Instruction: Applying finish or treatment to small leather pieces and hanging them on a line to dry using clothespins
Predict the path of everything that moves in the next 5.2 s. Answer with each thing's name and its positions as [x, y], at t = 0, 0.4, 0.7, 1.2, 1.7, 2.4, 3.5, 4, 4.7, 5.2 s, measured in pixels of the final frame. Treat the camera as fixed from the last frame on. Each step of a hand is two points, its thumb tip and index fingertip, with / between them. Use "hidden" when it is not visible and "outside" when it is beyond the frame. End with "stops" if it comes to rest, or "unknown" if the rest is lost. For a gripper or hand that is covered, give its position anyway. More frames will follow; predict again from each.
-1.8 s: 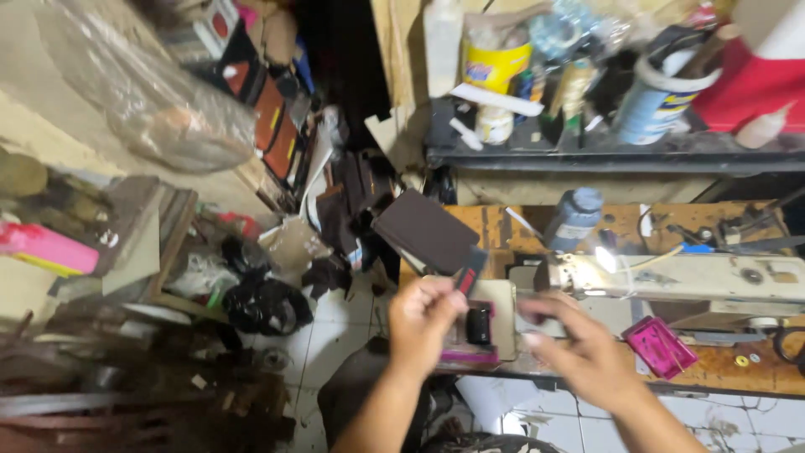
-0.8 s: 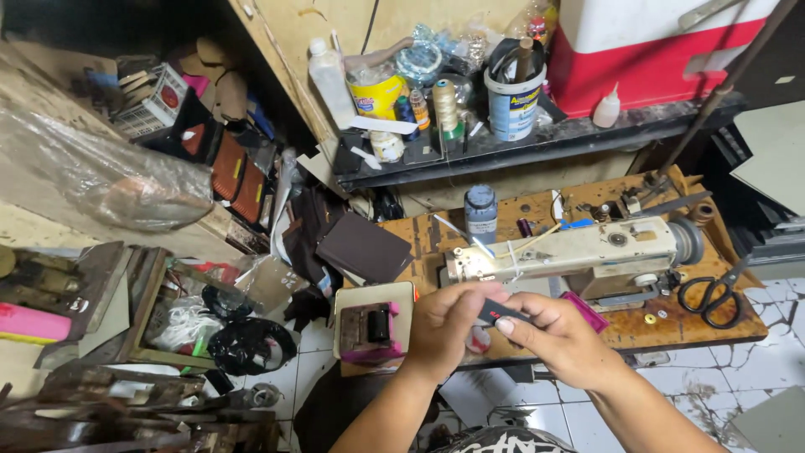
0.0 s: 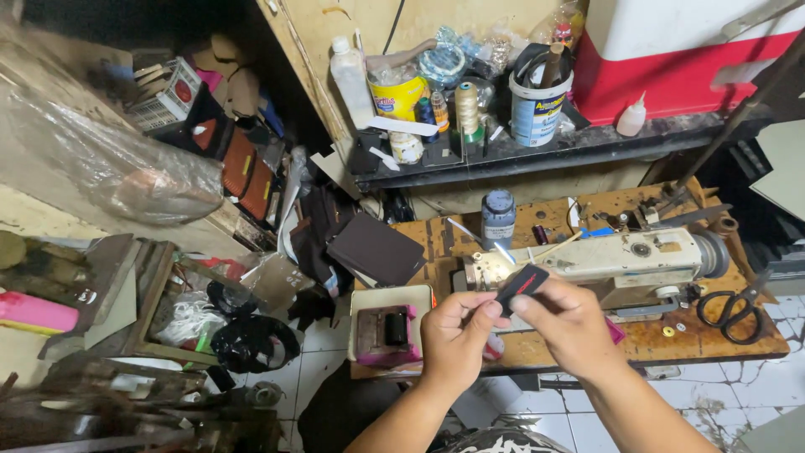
small dark leather tag with red logo: [519, 288] [476, 312] [464, 313] [428, 305] hidden hidden [404, 316] [408, 320] [418, 319] [414, 315]
left hand: [491, 304]/[493, 298] [494, 316]/[491, 288] [386, 279]/[440, 280] [415, 299]/[421, 288] [410, 311]/[412, 306] [409, 313]/[410, 309] [388, 319]/[389, 314] [391, 322]/[393, 317] [398, 323]/[399, 320] [397, 322]/[397, 319]
right hand: [532, 293]/[519, 273] [486, 324]/[487, 318] [462, 332]/[471, 328] [424, 318]/[428, 312] [413, 320]/[417, 314] [420, 324]/[425, 320] [415, 326]/[417, 318] [423, 327]/[424, 319] [431, 322]/[432, 315] [427, 318]/[426, 312]

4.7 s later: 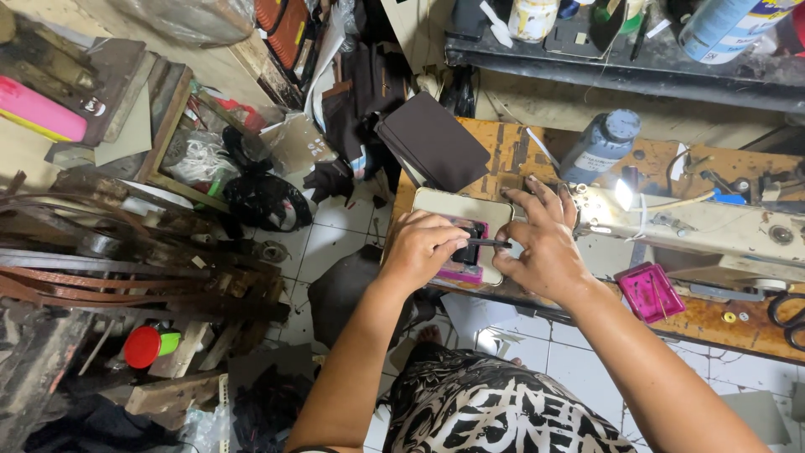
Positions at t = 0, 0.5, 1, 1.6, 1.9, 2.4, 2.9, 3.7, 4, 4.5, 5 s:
small dark leather tag with red logo: [487, 243] [484, 238] [481, 235] [485, 235] [479, 233] [471, 235] [463, 240] [484, 244] [483, 243] [482, 244] [496, 247]
left hand: [462, 241]/[465, 239] [464, 241]/[463, 237] [462, 239]/[462, 235] [450, 246]/[449, 223] [476, 251]/[475, 223] [476, 246]/[473, 232] [456, 246]/[452, 237] [473, 249]/[470, 243] [473, 250]/[471, 243] [477, 251]/[474, 243] [487, 251]/[486, 247]
right hand: [499, 250]/[504, 243] [498, 245]/[500, 239] [474, 250]/[479, 233] [482, 248]/[483, 238] [484, 248]/[486, 236] [482, 250]/[487, 237] [478, 251]/[483, 243] [499, 255]/[504, 247] [501, 251]/[501, 245] [492, 250]/[494, 239] [504, 256]/[506, 244]

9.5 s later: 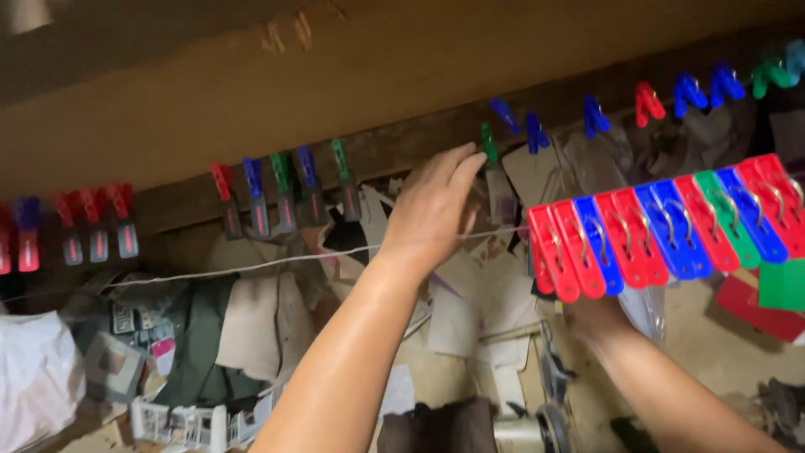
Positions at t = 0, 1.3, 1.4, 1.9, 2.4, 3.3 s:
small dark leather tag with red logo: hidden [502, 211] [501, 207] [472, 201] [439, 200] [431, 188]
green clothespin: [488, 142] [457, 138] [458, 137] [435, 125] [426, 152] [421, 158]
left hand: [473, 208]/[480, 157] [452, 150]/[459, 129] [464, 163]/[457, 127] [452, 124]/[438, 114] [435, 122]/[426, 127] [427, 125]/[423, 137]
right hand: [532, 253]/[556, 230] [503, 226]/[504, 218] [502, 222]/[504, 216] [476, 216]/[477, 210] [444, 211]/[445, 206] [433, 198]/[434, 193]

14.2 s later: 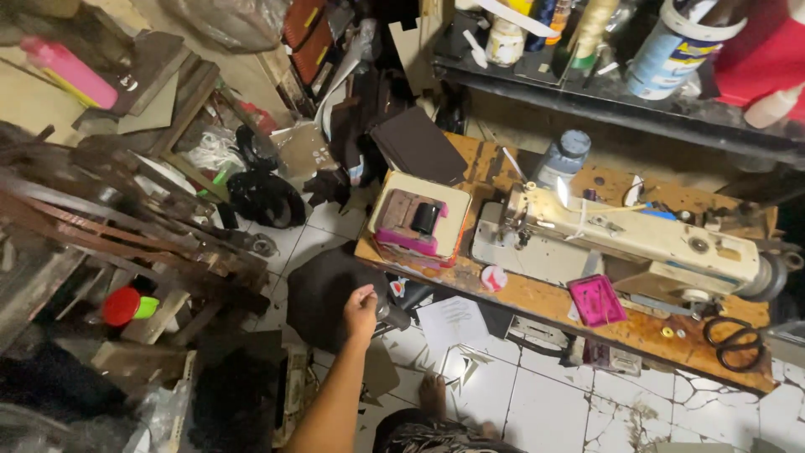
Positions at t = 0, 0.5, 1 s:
left hand: [374, 293]/[372, 285] [369, 278]/[364, 268] [390, 224]/[389, 209]

